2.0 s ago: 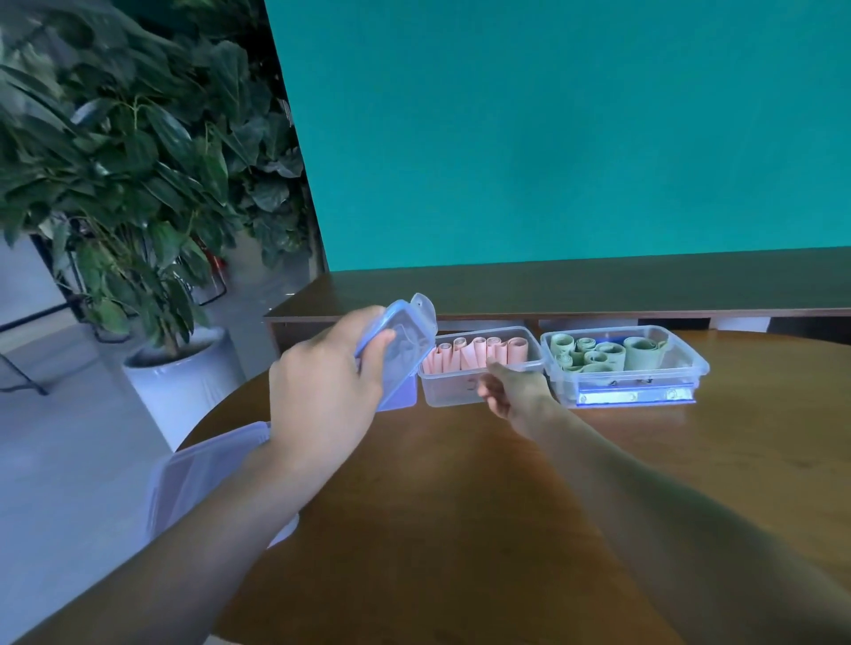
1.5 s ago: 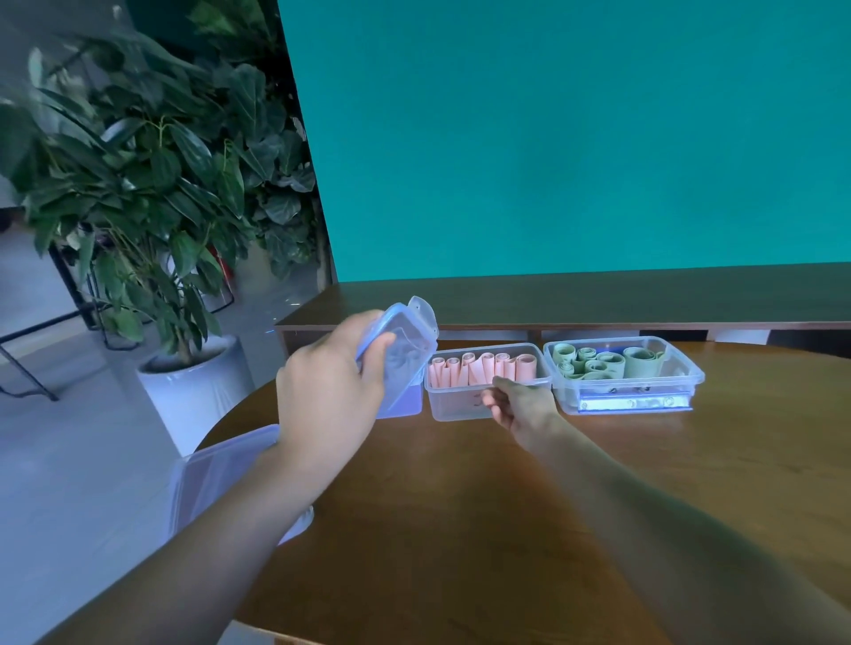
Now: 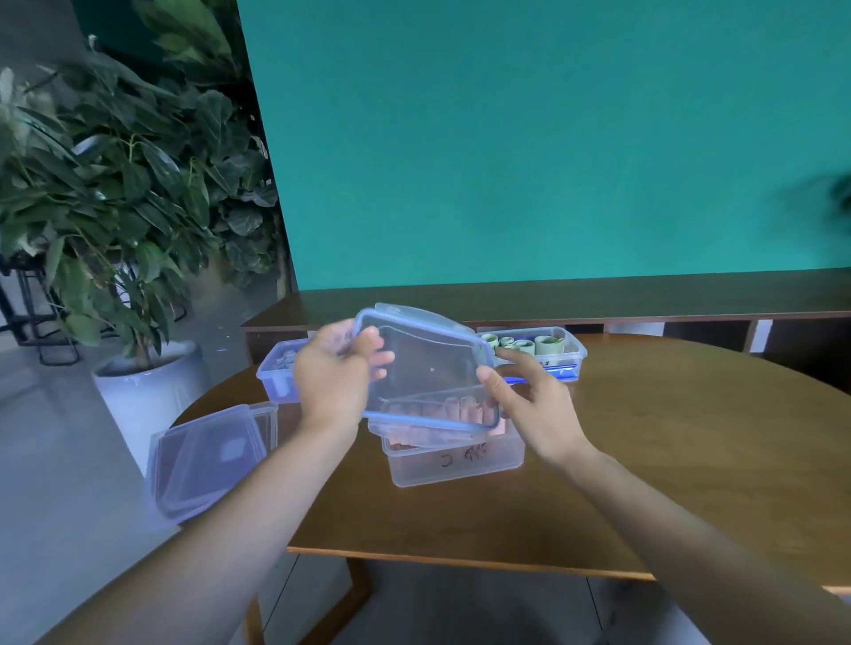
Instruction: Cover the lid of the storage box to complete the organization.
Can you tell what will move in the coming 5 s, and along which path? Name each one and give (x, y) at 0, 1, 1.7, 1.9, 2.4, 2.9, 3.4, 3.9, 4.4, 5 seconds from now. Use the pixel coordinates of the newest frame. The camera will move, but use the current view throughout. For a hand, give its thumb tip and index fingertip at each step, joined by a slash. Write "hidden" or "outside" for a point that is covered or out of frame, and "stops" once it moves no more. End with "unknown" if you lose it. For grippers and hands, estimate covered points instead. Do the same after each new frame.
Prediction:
clear lid with blue rim: (428, 372) (452, 416) (455, 419) (458, 421) (454, 422) (451, 419) stops
left hand: (368, 332)/(362, 324) (397, 399)/(380, 392) (397, 400)/(388, 397) (400, 402)/(386, 401) (394, 403)/(392, 409) (378, 400)/(378, 402) (395, 431)/(383, 428) (397, 431)/(380, 423) (397, 434)/(389, 434) (391, 426)/(382, 434)
right hand: (483, 369)/(496, 358) (511, 387)/(515, 389) (512, 406)/(524, 417) (514, 409)/(524, 417) (513, 407)/(521, 419) (511, 416)/(517, 426) (513, 423)/(516, 431) (512, 423)/(515, 430) (512, 424)/(515, 432) (512, 417)/(522, 400)

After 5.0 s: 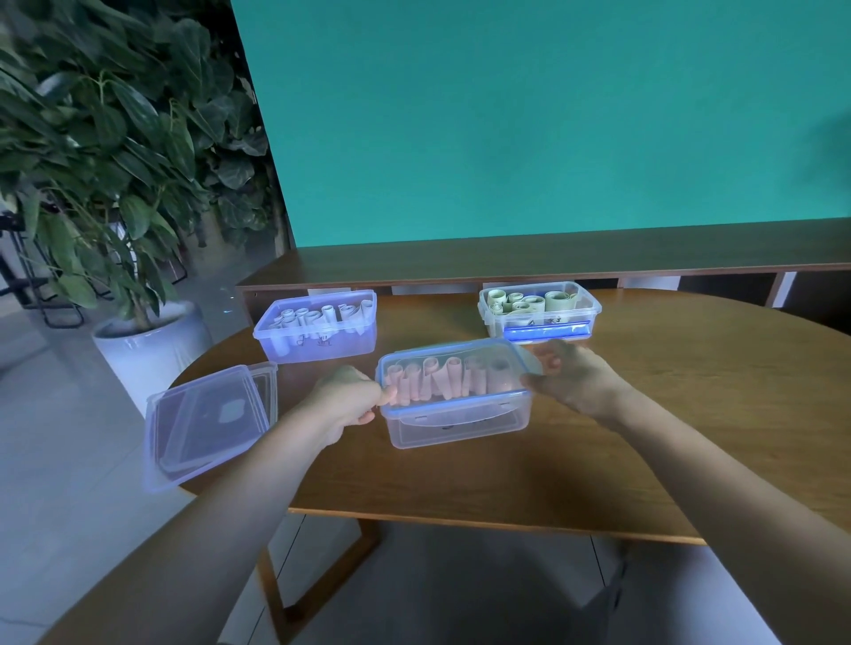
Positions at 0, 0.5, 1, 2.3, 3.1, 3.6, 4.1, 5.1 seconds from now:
translucent purple lid: (203, 426) (203, 426) (203, 426) (203, 426) (191, 421) (149, 284) (277, 232) (316, 304)
left hand: (393, 387)/(384, 395) (391, 392)/(385, 396) (413, 380)/(396, 357) (430, 403)/(411, 368) (147, 439)/(157, 430) (128, 290)/(115, 259) (253, 253)/(256, 237) (287, 300)/(280, 322)
right hand: (522, 377)/(533, 359) (522, 385)/(520, 393) (484, 338)/(507, 347) (423, 332)/(440, 348) (227, 410)/(240, 404) (228, 258)/(239, 278) (318, 203)/(316, 207) (372, 303)/(375, 317)

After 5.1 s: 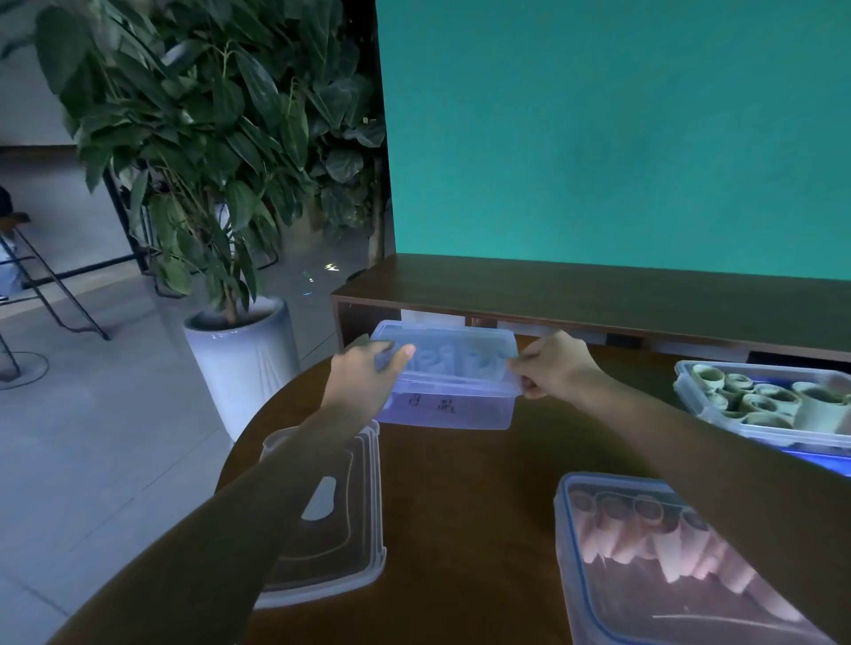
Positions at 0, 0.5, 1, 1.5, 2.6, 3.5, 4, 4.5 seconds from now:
clear lid with blue label: (320, 501) (320, 501) (320, 501) (320, 501) (322, 519) outside (818, 353) (767, 387)
left hand: (407, 343)/(391, 370) (396, 349)/(394, 361) (363, 352)/(361, 368) (382, 360)/(371, 373) (294, 622)/(307, 625) outside (771, 327)/(733, 329) (702, 365)/(689, 388)
right hand: (517, 361)/(521, 383) (505, 364)/(510, 376) (502, 379)/(507, 379) (518, 381)/(522, 388) (370, 634)/(365, 609) outside outside outside

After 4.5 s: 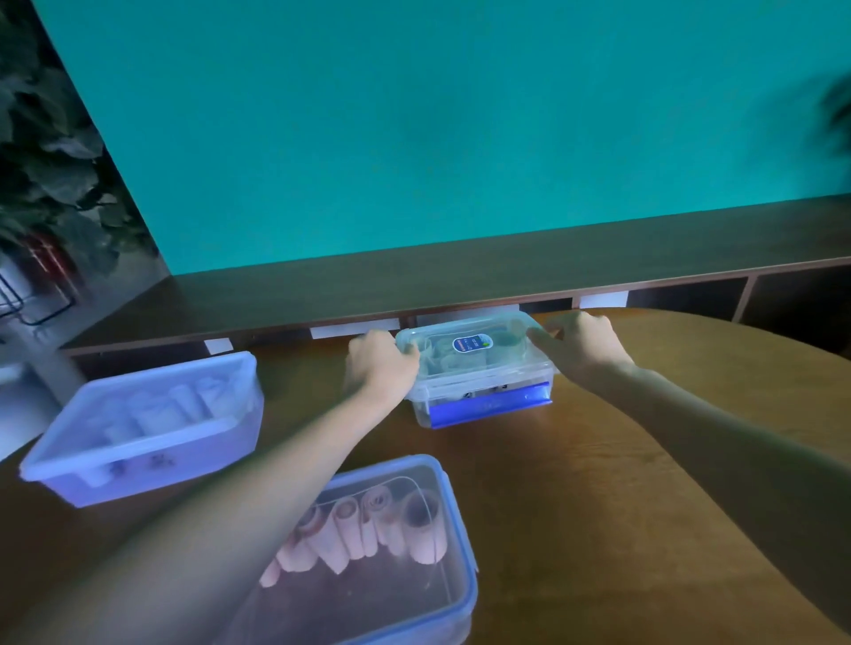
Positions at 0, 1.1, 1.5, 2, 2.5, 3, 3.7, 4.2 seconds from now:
clear lid with blue rim: (352, 556) (352, 556) (352, 556) (352, 556) (352, 556) (352, 556) (306, 567) (171, 567)
clear box of pink paper rolls: (356, 580) (356, 580) (356, 580) (356, 580) (356, 580) (356, 580) (318, 597) (187, 599)
clear lid with blue label: (471, 343) (464, 348) (468, 359) (470, 360) (468, 361) (450, 358) (400, 368) (390, 383)
blue-latched box of green paper rolls: (481, 386) (472, 381) (471, 396) (473, 396) (472, 398) (455, 392) (405, 403) (395, 422)
left hand: (405, 341)/(397, 366) (434, 362)/(407, 348) (470, 382)/(415, 388) (460, 363)/(411, 371) (455, 362)/(419, 381) (418, 361)/(388, 355) (239, 518)/(249, 500) (84, 559)/(86, 584)
right hand: (530, 324)/(547, 354) (517, 349)/(538, 385) (494, 358)/(509, 382) (507, 361)/(518, 377) (518, 359)/(536, 376) (475, 369)/(484, 358) (417, 383)/(429, 370) (405, 407)/(422, 387)

